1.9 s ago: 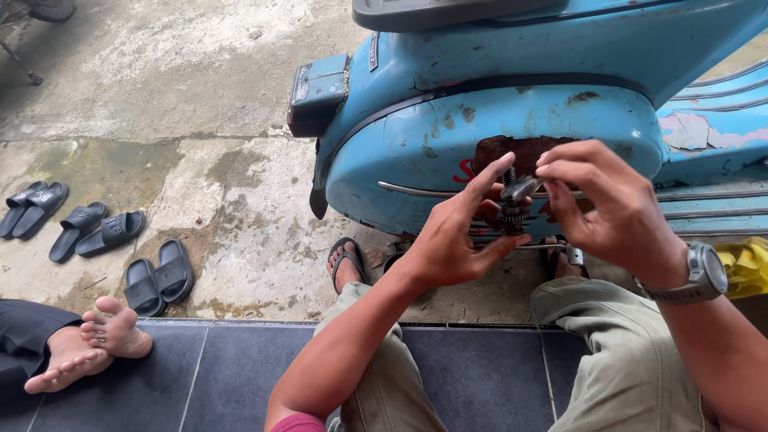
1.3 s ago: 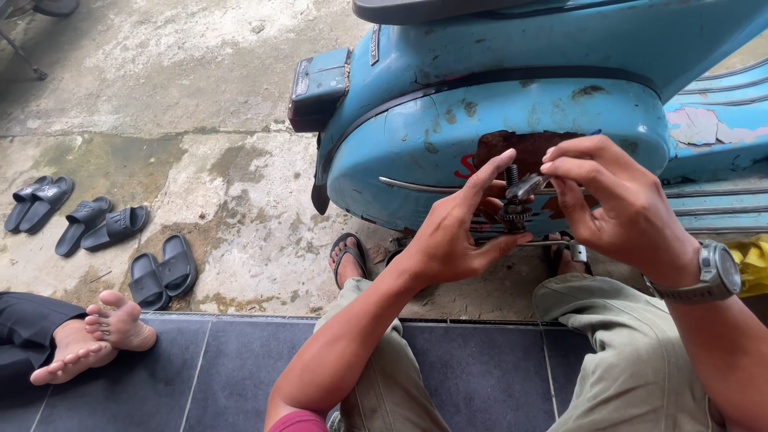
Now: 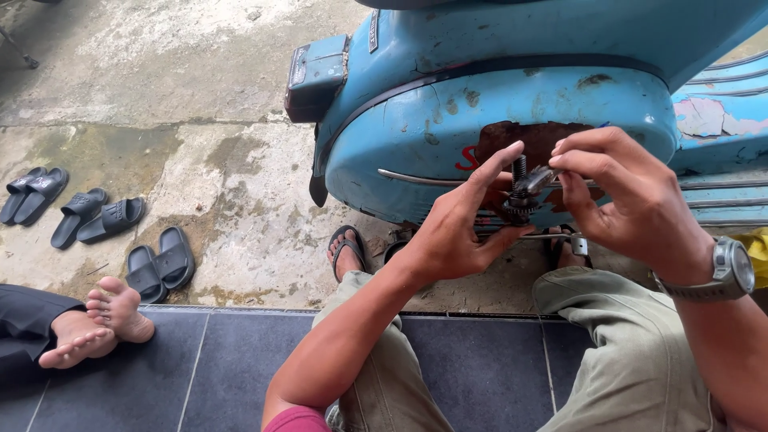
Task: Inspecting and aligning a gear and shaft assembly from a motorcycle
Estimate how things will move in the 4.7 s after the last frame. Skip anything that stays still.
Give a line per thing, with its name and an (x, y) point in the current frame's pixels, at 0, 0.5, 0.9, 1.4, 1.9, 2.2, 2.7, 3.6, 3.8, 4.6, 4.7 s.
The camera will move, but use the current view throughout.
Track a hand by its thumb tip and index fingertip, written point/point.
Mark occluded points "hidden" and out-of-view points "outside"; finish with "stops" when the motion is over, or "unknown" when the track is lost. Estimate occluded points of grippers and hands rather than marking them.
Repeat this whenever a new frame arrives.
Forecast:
small brush with blue handle: (554, 168) (552, 177) (558, 171) (554, 176) (556, 170) (557, 170) (551, 179) (554, 175) (552, 178) (550, 178) (544, 182)
right hand: (565, 173)/(557, 166) (558, 187)/(545, 177) (567, 174)/(554, 165) (561, 183)/(547, 175) (567, 176)/(552, 166) (568, 177)/(552, 167) (562, 184)/(545, 178) (561, 180)/(548, 176) (559, 181)/(547, 177) (555, 183)/(546, 177) (556, 188)/(539, 182)

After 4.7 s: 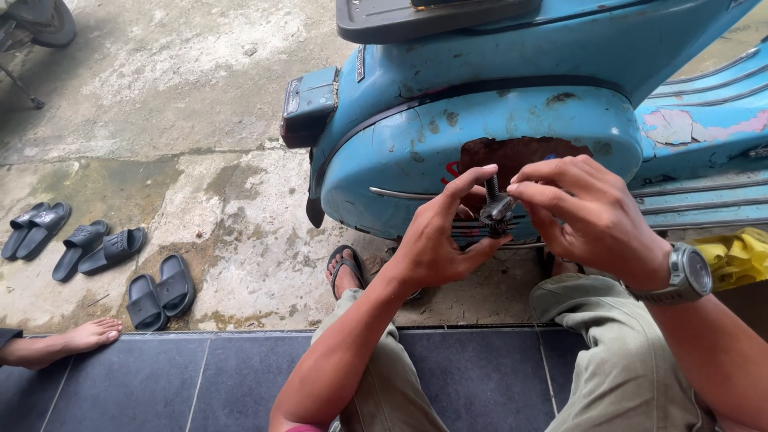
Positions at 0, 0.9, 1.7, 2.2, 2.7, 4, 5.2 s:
dark metal worm shaft with gear: (494, 206) (499, 205) (511, 195) (509, 198) (499, 211) (502, 215) (508, 197)
small brush with blue handle: (517, 192) (522, 188) (543, 189) (540, 197) (539, 216) (538, 231) (553, 199)
left hand: (504, 239)/(491, 169) (507, 233)/(501, 169) (493, 220)/(492, 204) (486, 215)/(489, 209) (472, 202)/(474, 225) (481, 203)/(474, 225) (483, 208)/(487, 206)
right hand: (529, 197)/(513, 193) (508, 207)/(507, 203) (516, 202)/(502, 186) (513, 210)/(506, 189) (496, 222)/(496, 192) (498, 226)/(504, 203) (506, 207)/(507, 171)

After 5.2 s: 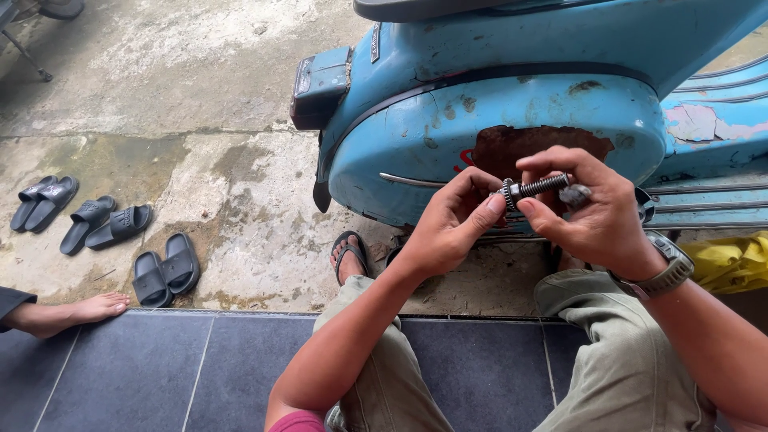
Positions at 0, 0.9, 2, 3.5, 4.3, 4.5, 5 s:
dark metal worm shaft with gear: (527, 190) (538, 190) (534, 204) (538, 191) (532, 201) (529, 204) (524, 204)
small brush with blue handle: (575, 193) (593, 178) (576, 188) (589, 179) (573, 183) (570, 183) (564, 186)
left hand: (501, 200)/(504, 198) (518, 248)/(510, 183) (524, 232)/(517, 209) (533, 225)/(521, 207) (531, 235)/(514, 157) (531, 236)/(518, 163) (533, 236)/(518, 164)
right hand: (524, 200)/(527, 162) (536, 198)/(531, 184) (540, 202)/(527, 185) (543, 193)/(527, 164) (538, 198)/(522, 160) (534, 200)/(523, 163) (526, 203)/(527, 161)

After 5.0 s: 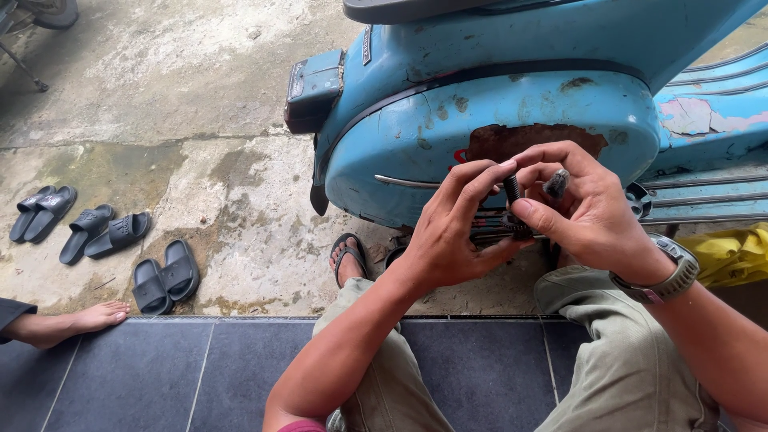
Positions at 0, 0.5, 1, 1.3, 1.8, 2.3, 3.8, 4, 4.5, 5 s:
dark metal worm shaft with gear: (516, 204) (510, 207) (503, 198) (502, 192) (494, 190) (493, 187) (500, 194) (494, 189) stops
small brush with blue handle: (556, 185) (551, 186) (547, 169) (543, 175) (541, 168) (539, 169) (534, 169) (541, 164) (527, 176) (540, 158)
left hand: (527, 236)/(508, 164) (524, 232)/(505, 173) (518, 229)/(494, 164) (513, 226)/(492, 159) (508, 217)/(487, 157) (504, 214)/(481, 159) (506, 221)/(486, 164) (503, 217)/(482, 160) (502, 221)/(484, 162) (499, 222)/(485, 165)
right hand: (519, 204)/(518, 161) (518, 205)/(516, 165) (573, 172)/(564, 166) (554, 180)/(557, 168) (545, 173)/(545, 162) (541, 174)/(537, 168) (536, 176)/(531, 172) (541, 178)/(542, 170) (535, 184)/(523, 180) (540, 166)/(533, 161)

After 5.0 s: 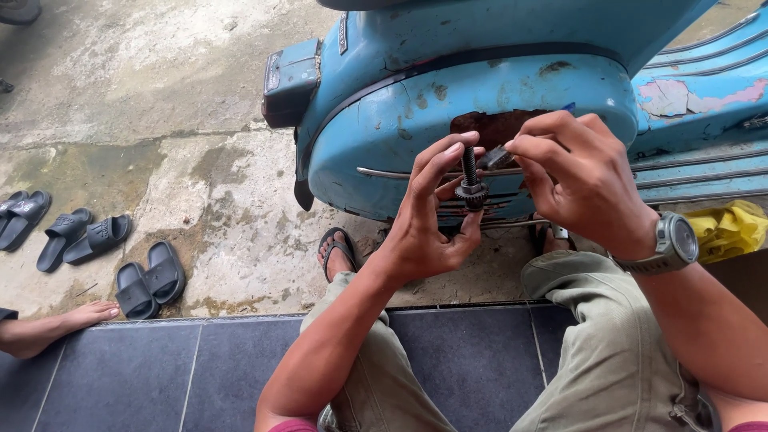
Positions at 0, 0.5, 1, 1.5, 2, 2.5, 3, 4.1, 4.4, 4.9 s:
dark metal worm shaft with gear: (470, 178) (487, 179) (481, 179) (480, 177) (478, 178) (481, 180) (483, 179) (486, 184) stops
small brush with blue handle: (518, 144) (511, 165) (511, 160) (511, 161) (506, 166) (513, 157) (512, 153) (514, 156) (513, 158) (519, 148)
left hand: (479, 210)/(461, 153) (489, 209)/(463, 146) (485, 212)/(466, 156) (489, 209)/(464, 154) (491, 207)/(470, 147) (492, 214)/(468, 152) (490, 209)/(466, 151) (488, 209)/(471, 154) (488, 211)/(474, 158) (489, 213)/(476, 163)
right hand: (519, 152)/(511, 148) (514, 175)/(506, 172) (522, 164)/(506, 159) (519, 167)/(503, 164) (512, 175)/(499, 161) (516, 173)/(505, 158) (517, 173)/(505, 159) (518, 187)/(512, 163) (518, 184)/(511, 163) (523, 176)/(514, 153)

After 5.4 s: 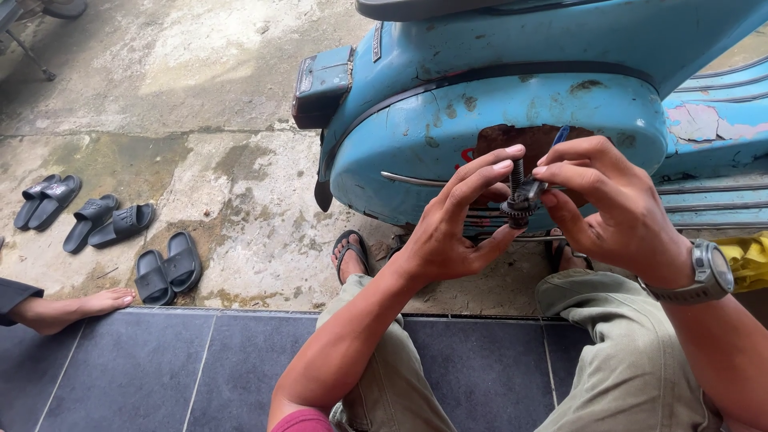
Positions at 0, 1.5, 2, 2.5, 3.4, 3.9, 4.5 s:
small brush with blue handle: (544, 172) (545, 171) (553, 158) (548, 169) (558, 158) (555, 165) (554, 165)
right hand: (547, 195)/(541, 174) (550, 196)/(543, 173) (554, 185)/(548, 163) (550, 198)/(541, 174) (559, 187)/(555, 163) (558, 189)/(553, 164) (553, 191)/(549, 166)

